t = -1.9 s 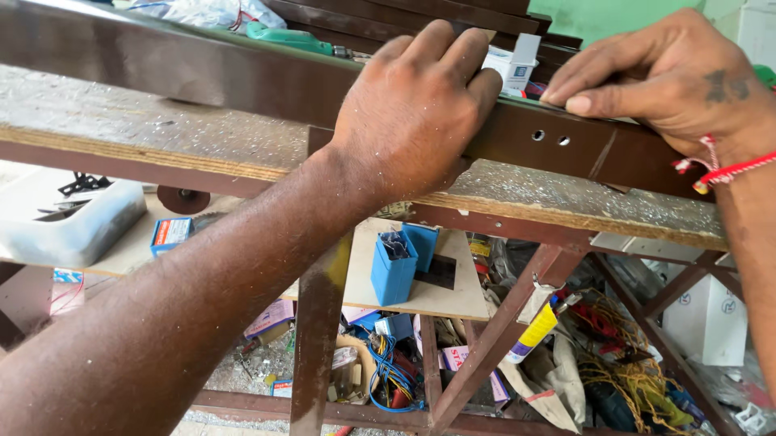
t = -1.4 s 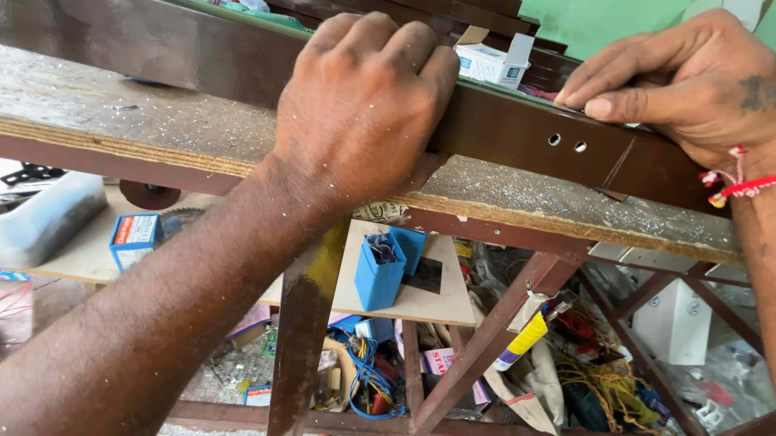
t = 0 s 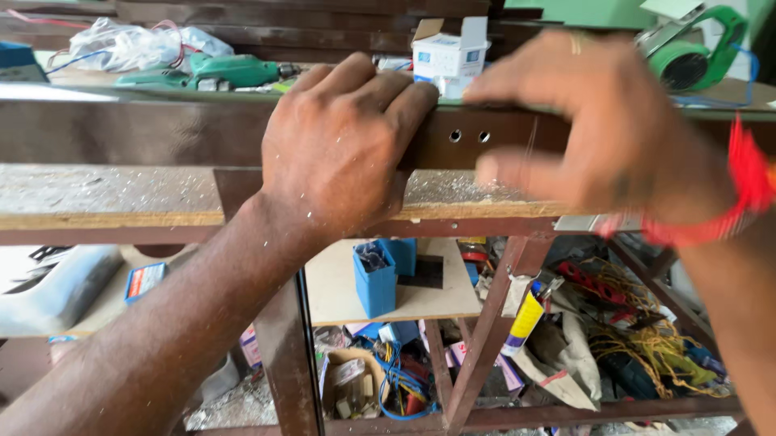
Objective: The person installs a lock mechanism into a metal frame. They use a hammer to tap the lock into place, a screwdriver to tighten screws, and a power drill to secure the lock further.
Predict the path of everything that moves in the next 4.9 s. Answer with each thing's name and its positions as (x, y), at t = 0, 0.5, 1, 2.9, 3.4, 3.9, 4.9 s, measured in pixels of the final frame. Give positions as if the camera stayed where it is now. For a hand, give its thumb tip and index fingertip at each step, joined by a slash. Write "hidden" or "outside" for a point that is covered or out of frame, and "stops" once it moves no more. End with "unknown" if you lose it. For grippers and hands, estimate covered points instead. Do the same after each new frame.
red-handled pointed tool: outside outside outside outside (393, 403) outside (626, 103)
left hand: (395, 145)/(412, 103) (399, 148)/(427, 92) (391, 192)/(429, 121) unknown
right hand: (486, 168)/(477, 92) (490, 178)/(473, 100) (485, 194)/(470, 135) outside (401, 435)/(394, 426) outside (492, 139)/(493, 101)

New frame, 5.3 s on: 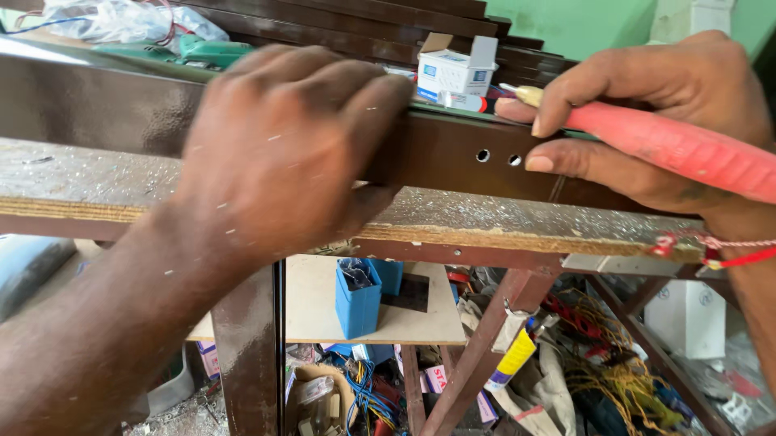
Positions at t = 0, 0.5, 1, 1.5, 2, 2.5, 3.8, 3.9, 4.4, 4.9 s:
red-handled pointed tool: (661, 143) (651, 125) (659, 133) (661, 133) (661, 144) (656, 148) (653, 163) (657, 158) (659, 172) (652, 184)
left hand: (391, 173)/(399, 62) (357, 171)/(372, 77) (392, 180)/(430, 101) (389, 193)/(432, 98) (400, 192)/(442, 97) (402, 190)/(436, 103) (387, 180)/(434, 101) (386, 180)/(430, 105) (387, 176)/(436, 104) (391, 171)/(441, 103)
right hand: (530, 155)/(546, 127) (534, 145)/(548, 122) (519, 153)/(528, 125) (543, 156)/(520, 125) (509, 154)/(518, 142) (511, 154)/(520, 142) (513, 159)/(520, 152) (518, 163)/(522, 154) (508, 173)/(517, 165) (511, 181)/(517, 174)

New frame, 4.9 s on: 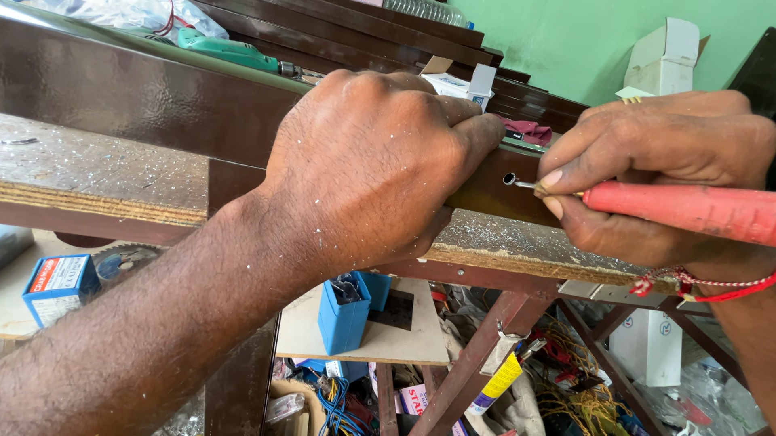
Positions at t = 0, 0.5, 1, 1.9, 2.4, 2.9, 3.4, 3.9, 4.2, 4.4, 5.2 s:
red-handled pointed tool: (673, 207) (670, 208) (677, 225) (673, 219) (671, 219) (676, 225) (708, 121) (654, 129) (753, 129) (644, 111) (492, 175)
black lock body: hidden hidden hidden hidden hidden hidden hidden (504, 152) (501, 84) (387, 114) (392, 186)
left hand: (433, 173)/(489, 116) (433, 176)/(484, 118) (440, 174)/(480, 126) (444, 164)/(479, 119) (434, 177)/(471, 129) (441, 169)/(473, 132) (467, 137)/(478, 133) (487, 170)/(512, 133) (479, 95)/(470, 83) (404, 119)/(386, 116) (365, 159)/(357, 144)
right hand: (553, 191)/(563, 184) (544, 184)/(557, 182) (557, 192)/(565, 187) (546, 189)/(560, 183) (546, 195)/(558, 185) (557, 202)/(566, 194) (586, 119)/(581, 114) (567, 169)/(575, 135) (646, 86)/(629, 80) (591, 115)/(581, 107) (510, 210)/(548, 220)

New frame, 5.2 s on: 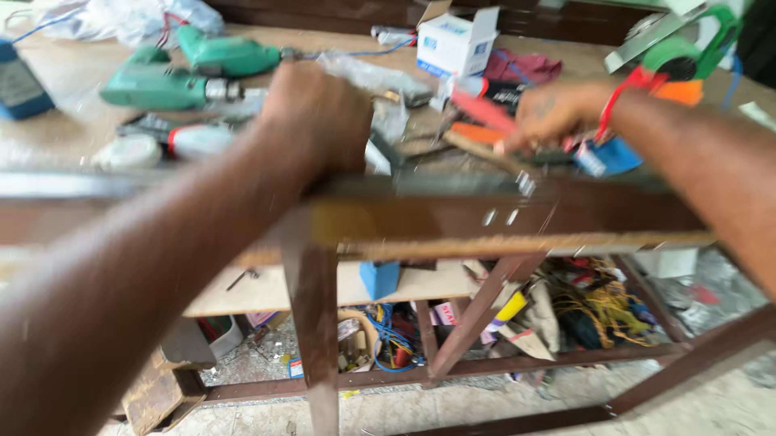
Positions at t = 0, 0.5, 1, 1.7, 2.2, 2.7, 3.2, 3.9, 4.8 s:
red-handled pointed tool: (483, 110) (523, 75) stops
black lock body: (382, 153) (399, 93) stops
green power drill with red cord: (230, 55) (230, 55) (230, 55) (230, 55) (230, 55) (256, 38) outside outside outside
second green power drill: (158, 87) (158, 87) (158, 87) (158, 52) (151, 78) stops
left hand: (348, 147)/(339, 131) (275, 104)/outside unknown
right hand: (501, 150)/(540, 152) (626, 63)/(634, 70) (705, 98)/(668, 114) (423, 102)/(434, 127) (429, 219)/(445, 225) unknown

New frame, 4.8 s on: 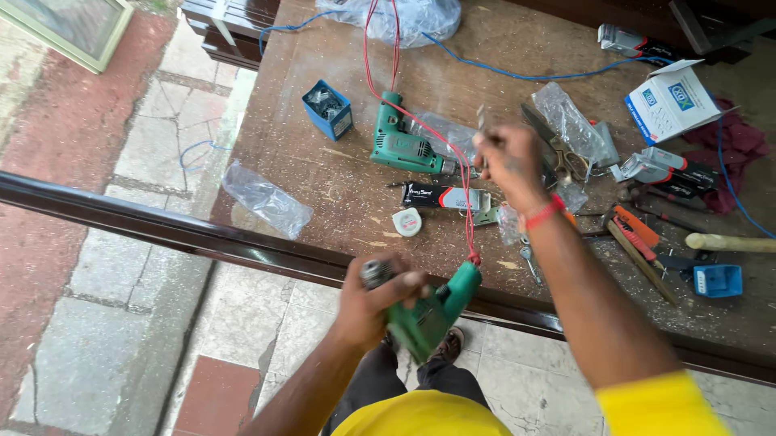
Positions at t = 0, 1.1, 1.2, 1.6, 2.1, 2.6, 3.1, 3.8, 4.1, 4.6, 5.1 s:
green power drill with red cord: (421, 319) (351, 279) (355, 283) (369, 292) (386, 280) (388, 276) (389, 280) (396, 266) (457, 261) (534, 260) (544, 265)
steel drill bit: (481, 121) (511, 32) stops
screwdriver bit: hidden (368, 204) (372, 203) (397, 215) (370, 176) (352, 159) (360, 162) (344, 157) (467, 128) (574, 134) (586, 144)
left hand: (419, 280)/(407, 290) (403, 247)/(395, 255) (411, 248)/(401, 254) (426, 259)/(421, 257) (418, 224)/(407, 234) (404, 205)/(392, 215) (406, 214)/(388, 221) (402, 181)/(394, 197) (358, 97)/(359, 94) (332, 99)/(328, 81) (337, 78)/(335, 72)
right hand: (482, 139)/(481, 145) (379, 201)/(373, 197) (378, 200)/(374, 196) (402, 224)/(400, 215) (428, 283)/(421, 230) (423, 271)/(424, 234) (424, 271)/(431, 252) (407, 286)/(427, 237) (449, 291)/(494, 239) (495, 312)/(585, 264) (496, 318)/(591, 273)

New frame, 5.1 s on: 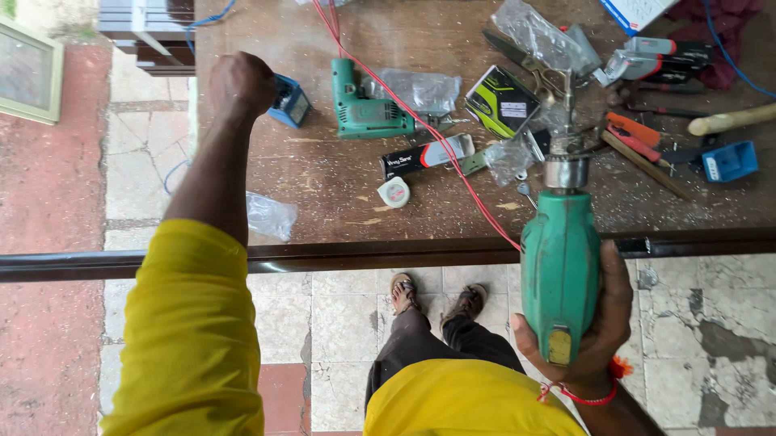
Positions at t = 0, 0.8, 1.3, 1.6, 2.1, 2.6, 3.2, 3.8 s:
green power drill with red cord: (559, 272) (572, 341) (525, 389) (528, 394) (581, 419) (689, 433) (667, 394) (670, 389)
screwdriver bit: (569, 99) (519, 180) (430, 285) (430, 286) (503, 302) (721, 323) (685, 304) (687, 300)
left hand: (270, 83)/(265, 76) (377, 164)/(382, 153) (408, 260)/(414, 250) (394, 260)/(408, 263) (475, 269)/(480, 270) (636, 280)/(669, 228) (640, 270)/(667, 231) (637, 259)/(660, 232)
right hand: (516, 319)/(609, 250) (562, 407)/(589, 289) outside/(539, 347) outside/(533, 355) outside/(590, 378) outside/(688, 405) (672, 425)/(666, 373) (675, 421)/(666, 369)

